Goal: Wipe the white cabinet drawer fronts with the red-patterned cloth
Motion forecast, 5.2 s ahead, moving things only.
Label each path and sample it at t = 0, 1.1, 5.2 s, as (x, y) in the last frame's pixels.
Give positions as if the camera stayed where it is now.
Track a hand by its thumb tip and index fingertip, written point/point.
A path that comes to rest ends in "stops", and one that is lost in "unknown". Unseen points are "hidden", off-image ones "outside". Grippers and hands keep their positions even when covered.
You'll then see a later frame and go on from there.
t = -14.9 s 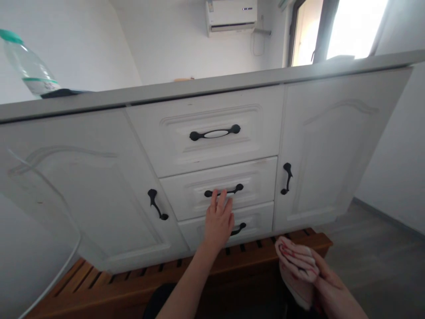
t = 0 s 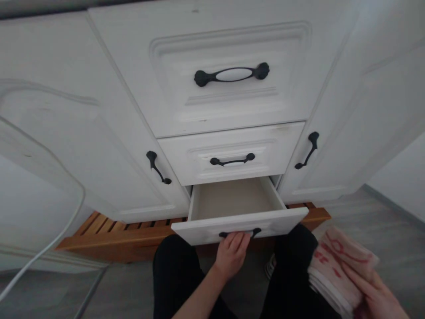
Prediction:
red-patterned cloth: (341, 268) (204, 190) (275, 214)
white drawer with black handle: (240, 229) (233, 196) (233, 196)
left hand: (242, 244)/(249, 235) (247, 301)/(250, 285) unknown
right hand: (345, 265)/(339, 247) (203, 197)/(194, 189) (286, 217)/(273, 209)

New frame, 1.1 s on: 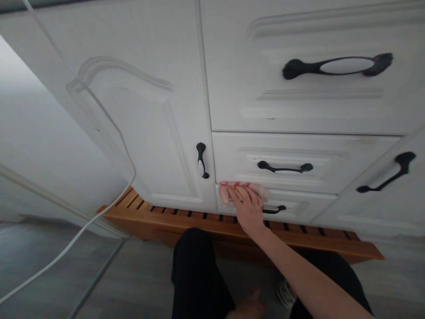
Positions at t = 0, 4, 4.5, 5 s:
red-patterned cloth: (240, 191) (312, 236) (302, 223) (286, 278)
right hand: (238, 199)/(230, 188) (327, 242)/(310, 229) (306, 228)/(303, 217) (289, 272)/(283, 261)

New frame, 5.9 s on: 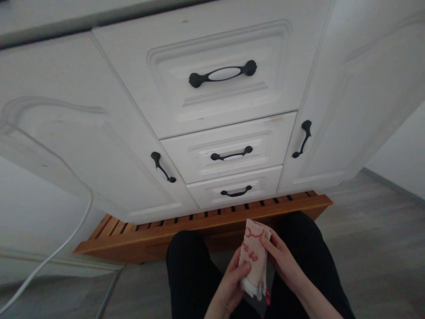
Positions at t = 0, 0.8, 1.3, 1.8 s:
red-patterned cloth: (255, 257) (255, 261) (262, 262) (257, 242)
left hand: (248, 266)/(251, 245) (246, 268)/(251, 248) (235, 253)/(245, 250) (246, 250)/(244, 243)
right hand: (261, 237)/(256, 227) (268, 242)/(261, 229) (270, 253)/(275, 250) (277, 227)/(271, 222)

